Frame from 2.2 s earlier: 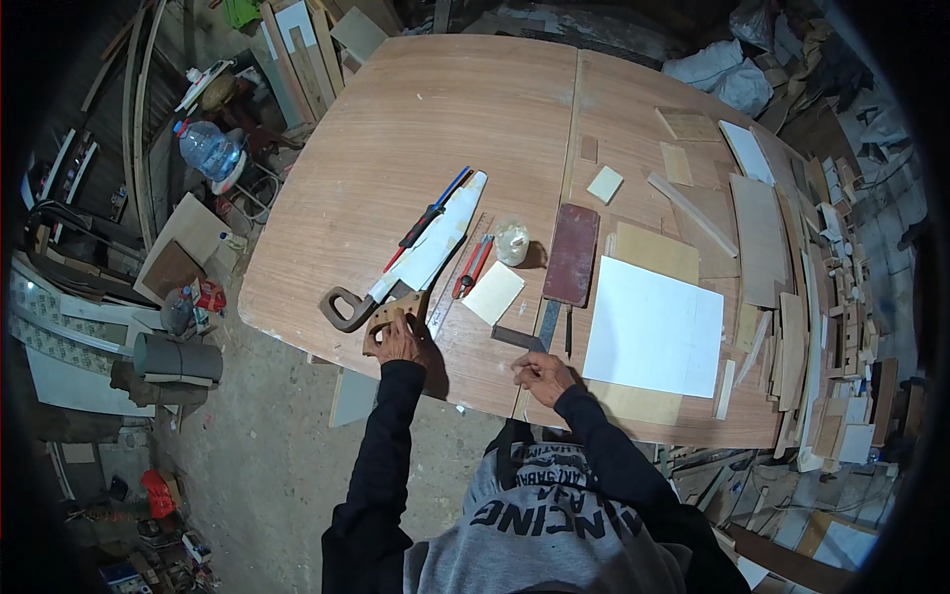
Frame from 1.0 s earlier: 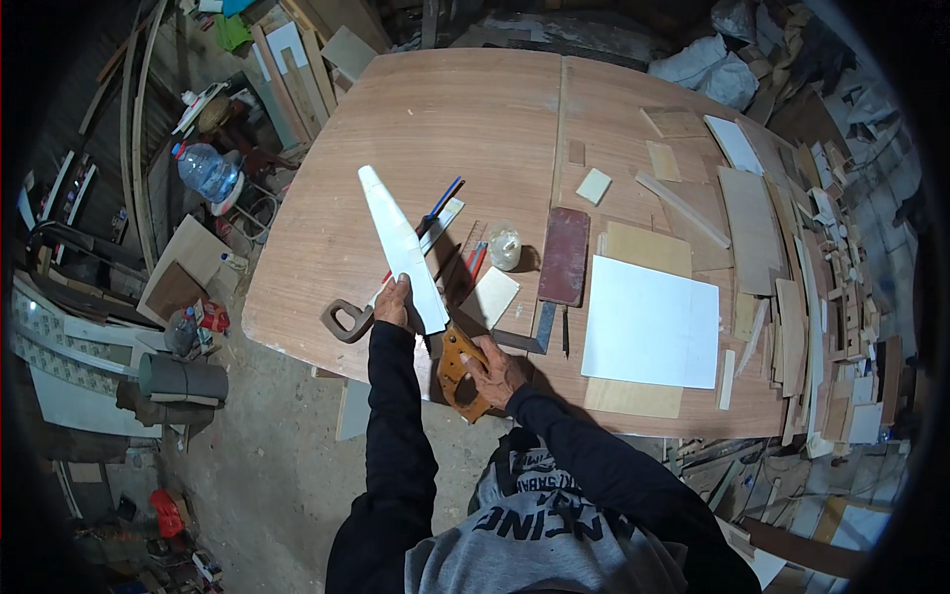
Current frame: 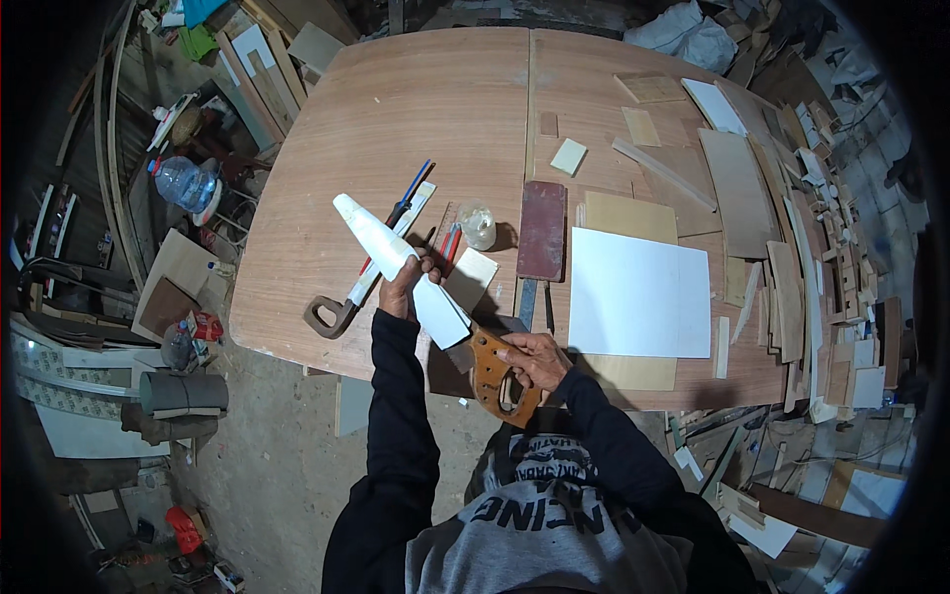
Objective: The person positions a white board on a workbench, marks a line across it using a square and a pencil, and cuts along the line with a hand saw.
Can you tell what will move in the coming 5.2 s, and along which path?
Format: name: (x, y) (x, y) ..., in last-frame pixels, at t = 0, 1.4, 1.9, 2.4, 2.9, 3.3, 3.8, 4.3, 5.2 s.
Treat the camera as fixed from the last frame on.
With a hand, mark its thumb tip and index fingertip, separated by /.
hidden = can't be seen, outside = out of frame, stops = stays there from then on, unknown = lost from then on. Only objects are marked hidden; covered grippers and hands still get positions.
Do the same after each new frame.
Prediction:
hand saw with orange wooden handle: (444, 322) (546, 314) (618, 327) (722, 361) (738, 358) (739, 343) (738, 338) (730, 338) (703, 386)
thin brown plywood sheet: (678, 192) (678, 192) (678, 192) (678, 192) (678, 192) (672, 194) (682, 184) (694, 180) (694, 180)
left hand: (411, 258)/(422, 252) (512, 281)/(515, 272) (597, 272)/(583, 280) (624, 282)/(615, 272) (645, 243)/(636, 230) (644, 210)/(628, 199) (654, 195)/(640, 189) (656, 227)/(658, 204) (630, 280)/(613, 246)
right hand: (498, 352)/(493, 347) (598, 373)/(593, 370) (676, 409)/(658, 376) (718, 425)/(727, 404) (738, 417)/(752, 394) (740, 408)/(753, 390) (738, 399)/(750, 385) (729, 403)/(742, 385) (695, 452)/(710, 432)

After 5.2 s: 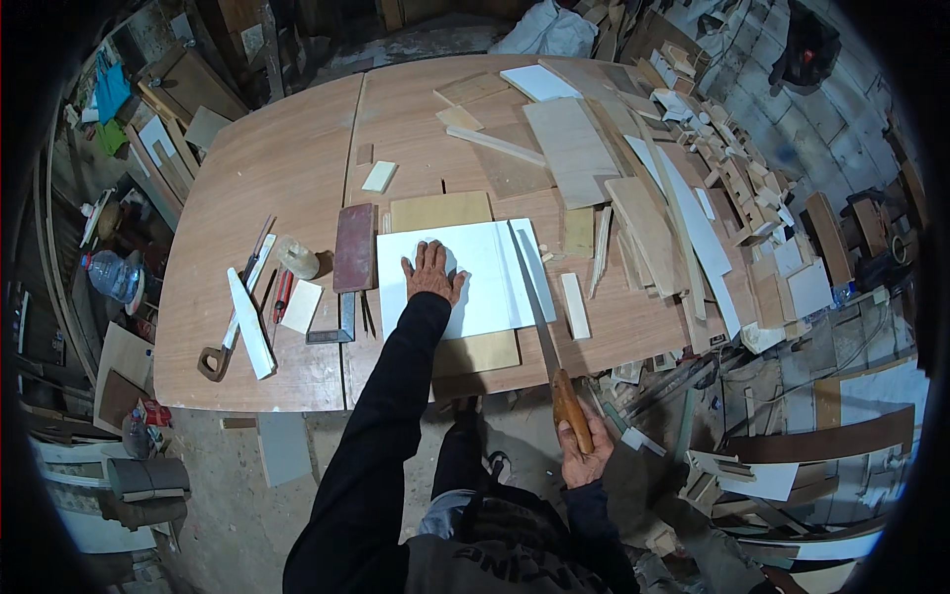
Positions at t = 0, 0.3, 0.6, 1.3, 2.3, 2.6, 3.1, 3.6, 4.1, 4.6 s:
hand saw with orange wooden handle: (551, 350) (557, 345) (551, 334) (538, 337) (533, 333) (529, 331) (529, 331) (528, 317) (527, 325) (526, 316)
left hand: (461, 270)/(438, 243) (437, 274)/(402, 260) (443, 283)/(409, 266) (490, 252)/(486, 235) (490, 238)/(486, 239) stops
right hand: (568, 425)/(578, 399) (569, 422)/(582, 397) (567, 409)/(580, 384) (550, 411)/(562, 387) (546, 408)/(557, 382) (543, 404)/(554, 377) (543, 403)/(556, 373) (548, 395)/(560, 362) stops

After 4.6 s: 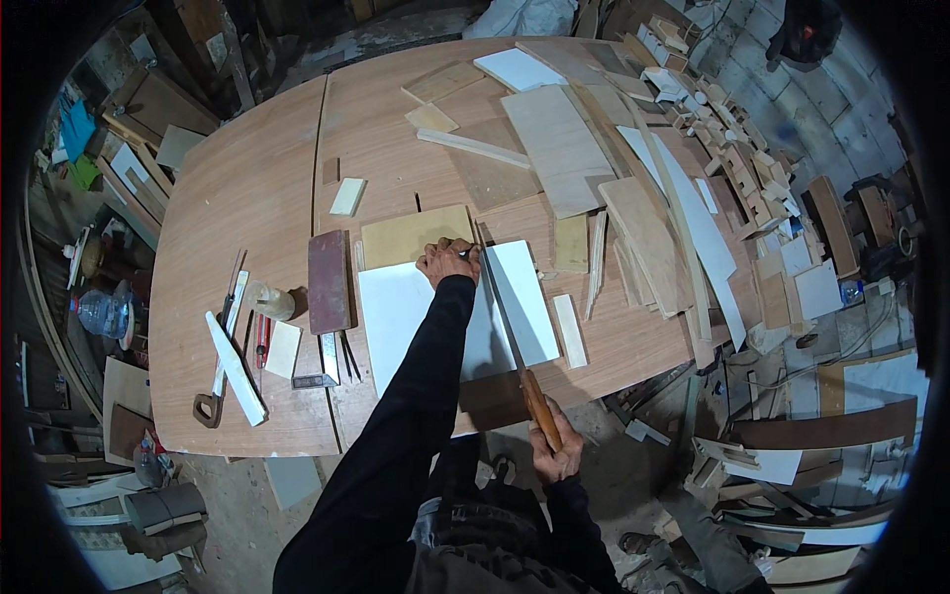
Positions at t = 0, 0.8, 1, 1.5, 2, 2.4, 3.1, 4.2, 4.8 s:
hand saw with orange wooden handle: (515, 350) (518, 364) (519, 367) (529, 352) (529, 363) (540, 370) (527, 371) (520, 352) (516, 352)
right hand: (538, 431)/(549, 400) (539, 442)/(552, 409) (539, 447)/(552, 412) (551, 434)/(563, 404) (546, 439)/(557, 413) (554, 451)/(568, 423) (543, 450)/(557, 421) (543, 428)/(553, 398) (533, 432)/(545, 399)

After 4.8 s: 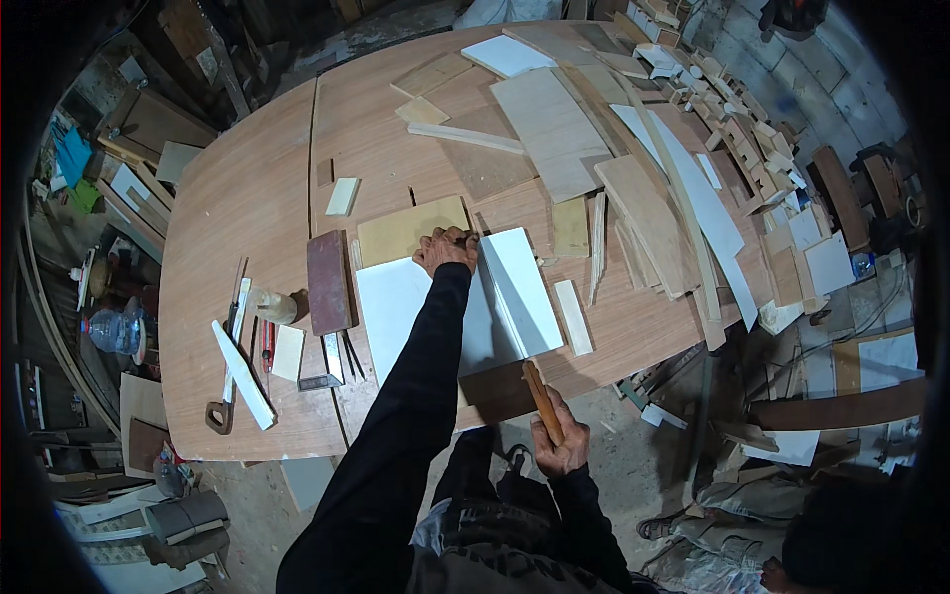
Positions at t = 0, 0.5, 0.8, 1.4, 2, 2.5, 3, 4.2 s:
left hand: (472, 244)/(463, 241) (472, 243)/(465, 239) (473, 245)/(466, 241) (472, 247)/(465, 243) (474, 243)/(465, 241) (476, 246)/(468, 245) (465, 254)/(462, 237) (480, 270)/(465, 243)
right hand: (540, 423)/(550, 388) (545, 419)/(555, 386) (546, 415)/(558, 382) (550, 423)/(559, 392) (547, 432)/(556, 398) (543, 401)/(549, 372) (553, 422)/(561, 390) (539, 420)/(554, 385)

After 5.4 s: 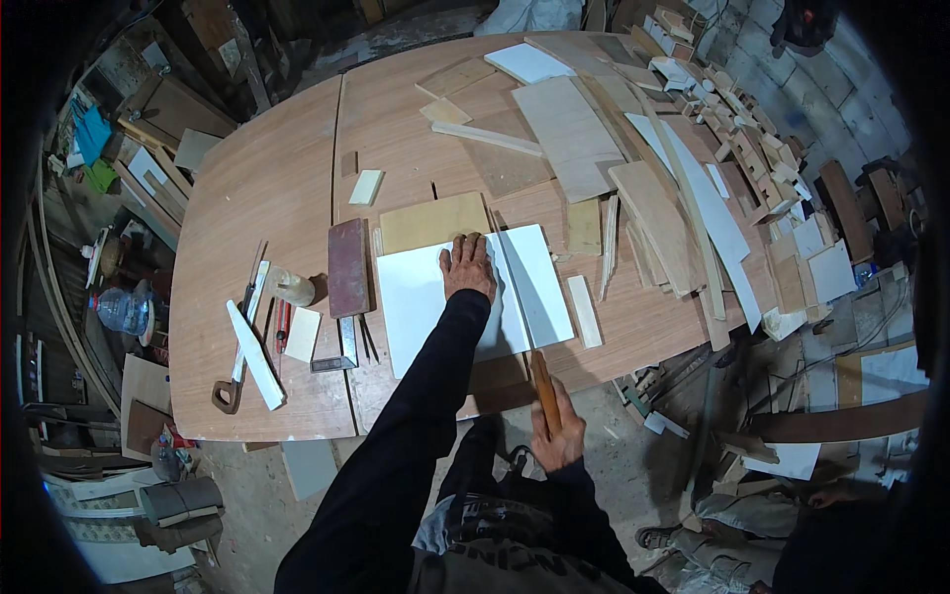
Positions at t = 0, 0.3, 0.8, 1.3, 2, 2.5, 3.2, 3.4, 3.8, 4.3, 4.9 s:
hand saw with orange wooden handle: (528, 333) (534, 323) (534, 346) (555, 333) (543, 338) (540, 349) (532, 325) (534, 344) (530, 346) (535, 343) (529, 322)
right hand: (547, 409)/(554, 378) (547, 398)/(563, 364) (543, 423)/(559, 387) (567, 417)/(577, 386) (562, 418)/(569, 389) (558, 426)/(570, 396) (541, 402)/(554, 371) (551, 409)/(554, 379) (541, 414)/(550, 385) (541, 417)/(556, 382) (540, 396)/(550, 366)

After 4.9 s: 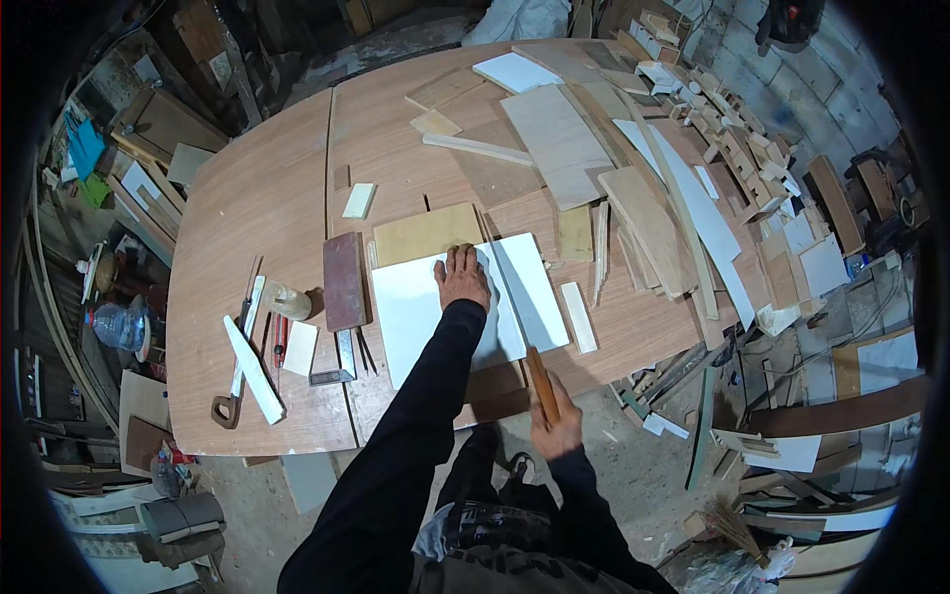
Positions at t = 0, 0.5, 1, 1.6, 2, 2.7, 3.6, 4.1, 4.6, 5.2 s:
hand saw with orange wooden handle: (522, 330) (545, 311) (534, 335) (535, 347) (528, 330) (525, 334) (528, 333) (527, 345) (525, 332) (523, 322)
right hand: (537, 402)/(546, 372) (561, 385)/(572, 353) (559, 406)/(564, 378) (560, 421)/(568, 392) (547, 406)/(559, 373) (553, 411)/(555, 379) (550, 406)/(556, 376) (547, 419)/(556, 388) (545, 408)/(557, 374) (542, 394)/(550, 364)

